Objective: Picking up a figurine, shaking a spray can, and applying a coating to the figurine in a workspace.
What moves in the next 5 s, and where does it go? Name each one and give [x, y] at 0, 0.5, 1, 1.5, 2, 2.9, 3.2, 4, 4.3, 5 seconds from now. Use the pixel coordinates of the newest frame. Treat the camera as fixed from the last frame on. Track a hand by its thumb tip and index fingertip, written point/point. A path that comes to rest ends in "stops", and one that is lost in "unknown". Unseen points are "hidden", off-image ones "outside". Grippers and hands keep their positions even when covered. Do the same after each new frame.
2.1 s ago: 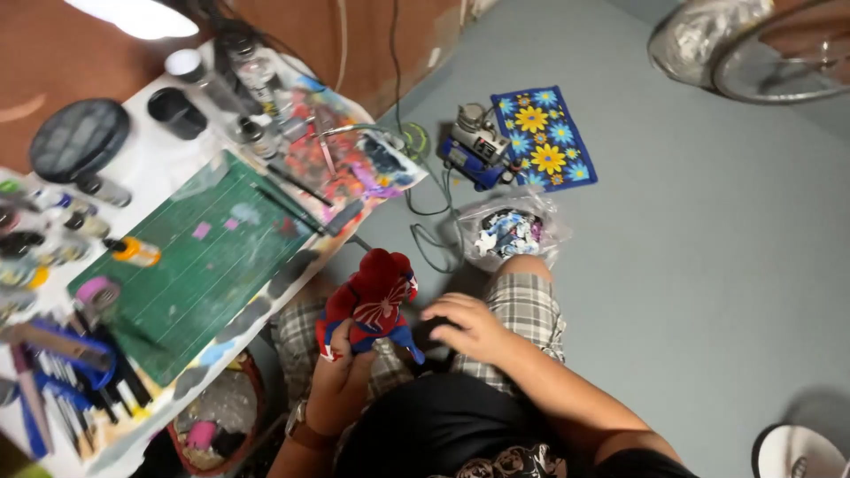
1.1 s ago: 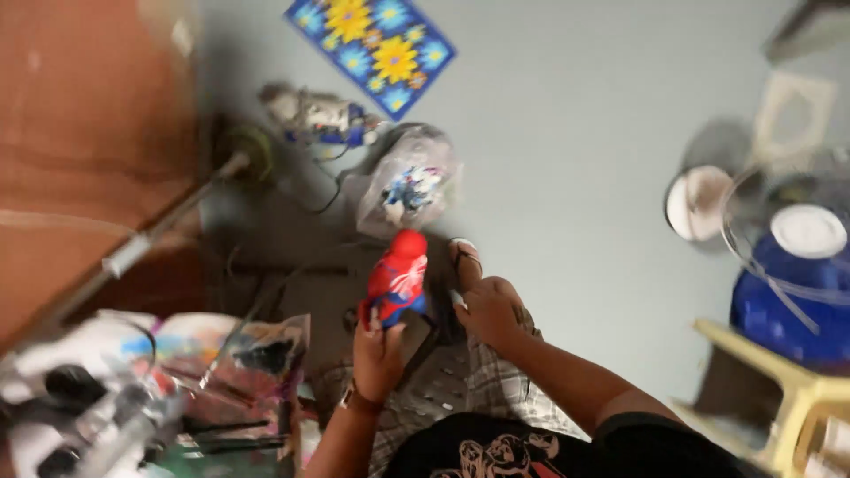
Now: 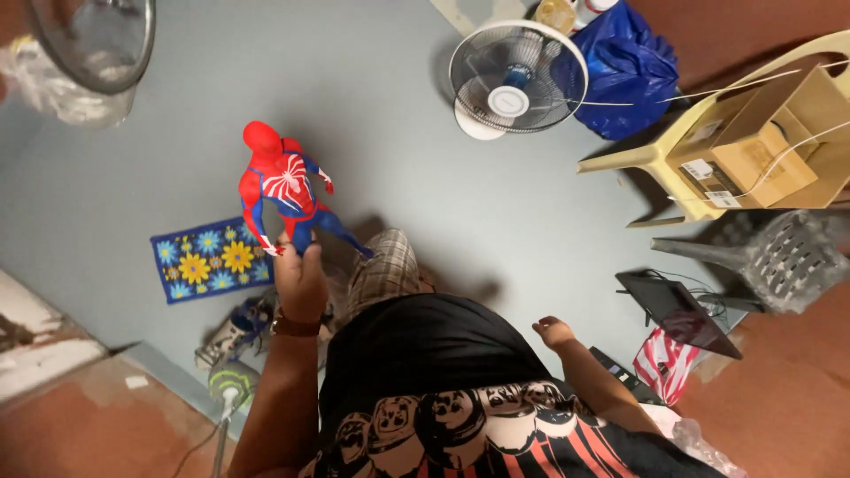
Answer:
red and blue Spider-Man figurine: [290, 197] [319, 37] [325, 23] [309, 49] [343, 30] [362, 26] [364, 25] [491, 29] [605, 95] [753, 301]
white electric fan: [515, 80] [515, 80] [513, 93] [510, 89] [524, 85] [560, 95] [558, 96] [567, 104] stops
left hand: [309, 242]/[311, 236] [324, 88]/[317, 73] [336, 63]/[322, 49] [353, 84]/[348, 92] [378, 67]/[380, 69] [392, 66]/[392, 67] [390, 65]/[387, 63] [470, 61]/[469, 48] [572, 105]/[574, 102] [729, 296]/[747, 290]
right hand: [531, 324]/[540, 321] [522, 229]/[531, 227] [545, 96]/[564, 75] [535, 56]/[545, 35] [555, 53]/[569, 59] [597, 76]/[614, 82] [597, 83]/[615, 87] [555, 259]/[563, 268] [494, 324]/[499, 335] [595, 361]/[578, 364]

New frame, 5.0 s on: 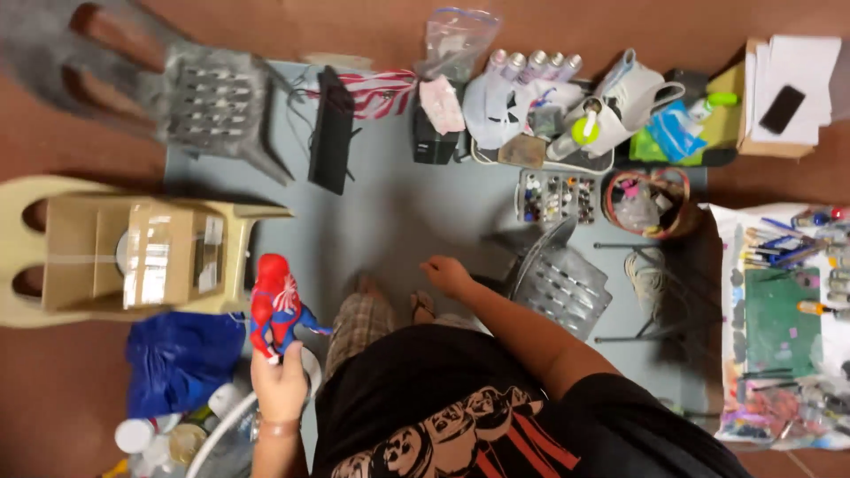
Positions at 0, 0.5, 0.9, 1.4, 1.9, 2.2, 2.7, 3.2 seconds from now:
red and blue Spider-Man figurine: [279, 311] [362, 115] [387, 70] [385, 123] [364, 141] [388, 113] [402, 92] [487, 150]
lilac spray can: [535, 68] [535, 68] [535, 68] [535, 68] [529, 74] [551, 59] [637, 152] [584, 358]
left hand: [295, 342]/[276, 323] [342, 144]/[340, 125] [367, 90]/[366, 78] [380, 137]/[375, 131] [365, 150]/[349, 147] [378, 125]/[377, 120] [380, 106]/[389, 101] [448, 157]/[459, 152]
right hand: [423, 265]/[437, 277] [463, 222]/[467, 227] [509, 153]/[515, 157] [531, 72]/[547, 64] [520, 73]/[539, 70] [540, 62]/[558, 54] [684, 150]/[681, 141] [616, 360]/[639, 367]

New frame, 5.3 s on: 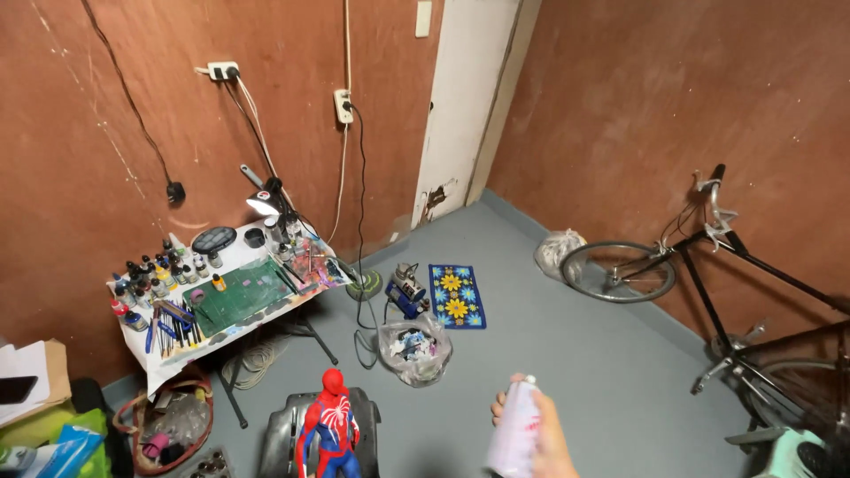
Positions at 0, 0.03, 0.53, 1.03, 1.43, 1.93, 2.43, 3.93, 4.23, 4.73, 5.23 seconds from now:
red and blue Spider-Man figurine: hidden hidden [346, 434] [337, 441] [341, 441] [345, 441] [336, 447] [380, 403] [366, 386] [361, 346] [358, 332]
lilac spray can: [515, 429] [515, 431] [522, 448] [534, 475] [524, 470] outside [573, 446] [567, 436] [566, 422] [577, 432] [576, 437]
right hand: [519, 396]/[515, 379] [533, 392]/[514, 387] [505, 445]/[532, 403] [548, 432]/[545, 421] [517, 447]/[541, 403] [505, 461]/[515, 429] [554, 455]/[580, 418] [582, 398]/[573, 381] [559, 406]/[588, 372] [584, 413]/[600, 380] [587, 414]/[592, 387]

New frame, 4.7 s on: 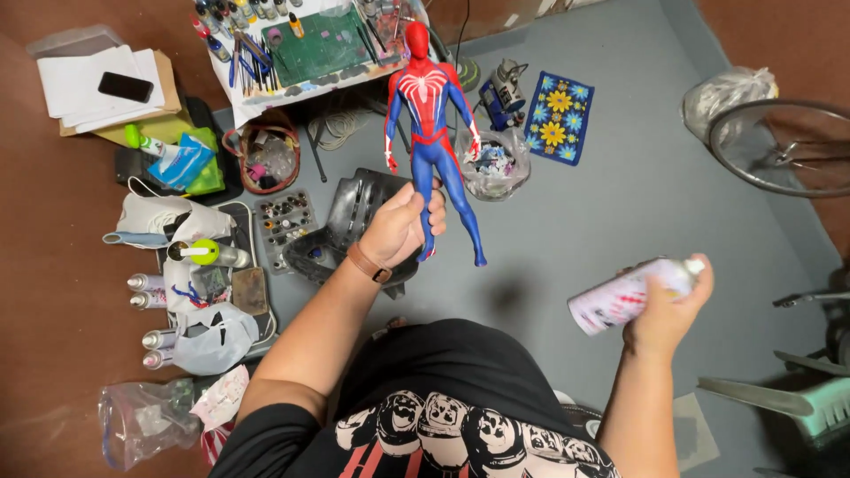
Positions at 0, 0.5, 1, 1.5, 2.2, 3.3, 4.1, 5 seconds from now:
red and blue Spider-Man figurine: [428, 130] [428, 112] [417, 104] [420, 109] [442, 126] [450, 128] [407, 153] [395, 173]
lilac spray can: [631, 296] [628, 301] [615, 286] [615, 300] [602, 284] [599, 287] [523, 319] [714, 298]
left hand: [423, 192]/[438, 188] [425, 178]/[432, 181] [414, 168]/[420, 175] [419, 172]/[425, 177] [433, 180]/[448, 174] [438, 181]/[453, 173] [407, 209]/[413, 196] [388, 223]/[393, 224]
right hand: [651, 282]/[694, 259] [655, 286]/[679, 262] [603, 274]/[677, 254] [657, 276]/[641, 248] [597, 271]/[664, 244] [618, 269]/[662, 241] [559, 307]/[578, 271] [785, 293]/[752, 286]

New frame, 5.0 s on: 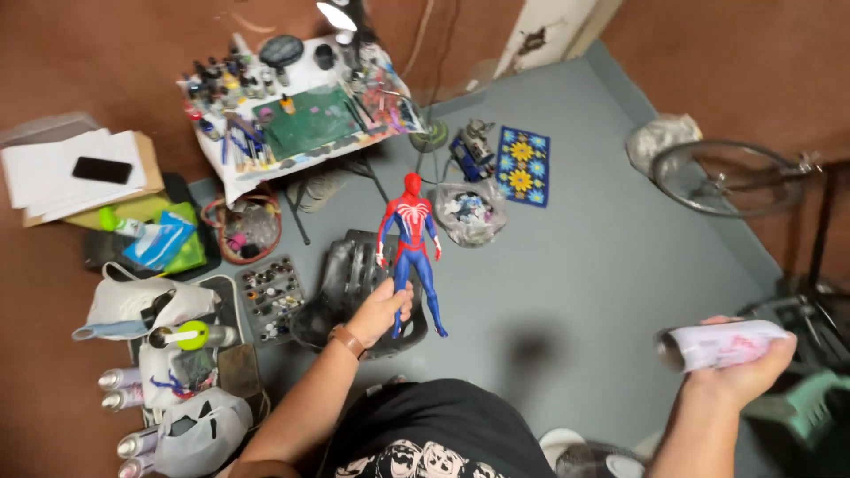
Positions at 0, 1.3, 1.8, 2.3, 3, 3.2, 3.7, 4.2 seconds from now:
red and blue Spider-Man figurine: [410, 243] hidden hidden [611, 219] [647, 153] [649, 152] [649, 151] [642, 150]
lilac spray can: [724, 345] [737, 372] [752, 381] [757, 394] [771, 355] [768, 359] [756, 361] [750, 359]
right hand: [786, 337]/[755, 332] [764, 358]/[790, 349] [798, 371]/[802, 360] [791, 383]/[814, 381] [818, 342]/[827, 340] [812, 346]/[830, 345] [788, 349]/[818, 349] [783, 345]/[811, 344]

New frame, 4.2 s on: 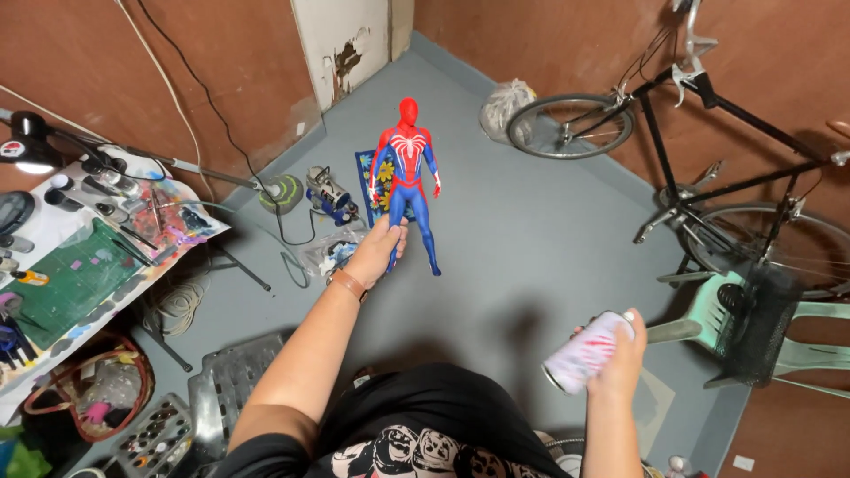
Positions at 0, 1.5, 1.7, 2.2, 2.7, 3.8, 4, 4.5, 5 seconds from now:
lilac spray can: [587, 352] [593, 357] [584, 354] [573, 346] [573, 343] [572, 351] [569, 349] [584, 352] [566, 334]
right hand: [606, 328]/[632, 311] [609, 323]/[627, 302] [595, 319]/[620, 298] [603, 317]/[614, 299] [585, 314]/[608, 295] [605, 319]/[613, 300] [601, 321]/[615, 302] [602, 315]/[614, 295] [586, 305]/[589, 289]

